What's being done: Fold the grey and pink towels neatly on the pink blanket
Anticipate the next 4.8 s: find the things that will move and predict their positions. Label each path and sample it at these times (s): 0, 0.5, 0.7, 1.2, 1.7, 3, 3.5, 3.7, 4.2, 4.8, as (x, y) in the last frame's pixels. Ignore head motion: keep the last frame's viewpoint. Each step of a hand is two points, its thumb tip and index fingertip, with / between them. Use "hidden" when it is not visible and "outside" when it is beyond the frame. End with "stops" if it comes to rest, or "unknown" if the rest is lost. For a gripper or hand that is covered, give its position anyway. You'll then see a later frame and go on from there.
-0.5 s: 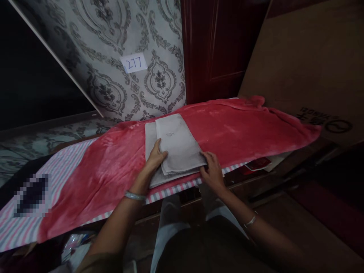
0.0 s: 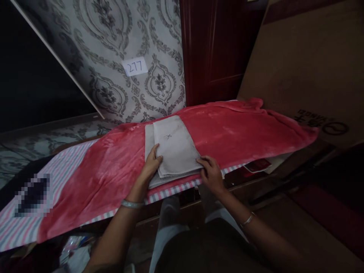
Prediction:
right hand: (203, 169)/(196, 161) (195, 156)/(191, 149) (177, 163)/(176, 149) (177, 168)/(174, 153) (178, 169)/(173, 154) (178, 165)/(175, 154) (167, 158)/(164, 146) unknown

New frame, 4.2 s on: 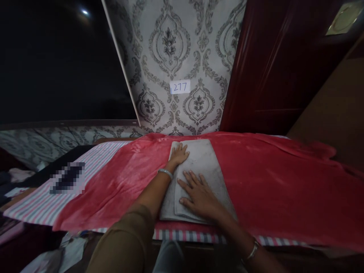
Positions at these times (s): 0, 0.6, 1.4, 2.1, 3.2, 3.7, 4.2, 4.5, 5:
left hand: (189, 153)/(186, 146) (191, 150)/(186, 144) (176, 190)/(180, 180) (177, 212)/(182, 212) (184, 176)/(187, 169) (183, 160)/(178, 161) (182, 160)/(177, 162) (179, 160)/(176, 161) (178, 161)/(177, 160)
right hand: (179, 201)/(177, 181) (180, 204)/(176, 184) (185, 209)/(180, 194) (192, 207)/(186, 197) (177, 212)/(172, 194) (177, 213)/(173, 194) (177, 212)/(173, 193) (178, 213)/(173, 194) (183, 184)/(182, 167)

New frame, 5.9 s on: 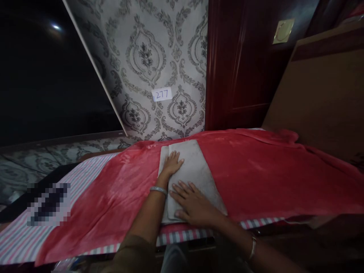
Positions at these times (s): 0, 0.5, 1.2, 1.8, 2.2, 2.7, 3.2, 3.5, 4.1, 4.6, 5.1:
left hand: (182, 160)/(179, 153) (181, 160)/(179, 154) (183, 151)/(177, 146) (183, 152)/(177, 146) (184, 151)/(178, 146) (187, 172)/(186, 162) (184, 194)/(189, 181) (165, 207)/(180, 199) (168, 217)/(179, 208) (172, 202)/(176, 192) (170, 210)/(176, 200)
right hand: (174, 217)/(169, 194) (180, 187)/(179, 170) (180, 192)/(175, 178) (186, 156)/(189, 149) (188, 172)/(191, 162) (191, 194)/(189, 179) (192, 195)/(190, 180) (215, 201)/(204, 191) (231, 205)/(211, 190) (224, 209)/(206, 190) (205, 210)/(191, 196)

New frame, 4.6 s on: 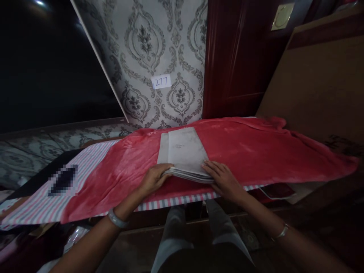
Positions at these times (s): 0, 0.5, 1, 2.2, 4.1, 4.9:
grey towel: (183, 154) (183, 156) (183, 158) (190, 186) hidden hidden
left hand: (171, 174)/(175, 168) (170, 182)/(174, 175) (169, 184)/(176, 180) (156, 202)/(167, 182) unknown
right hand: (214, 181)/(200, 165) (199, 182)/(187, 172) (198, 182)/(187, 173) (224, 213)/(199, 198) unknown

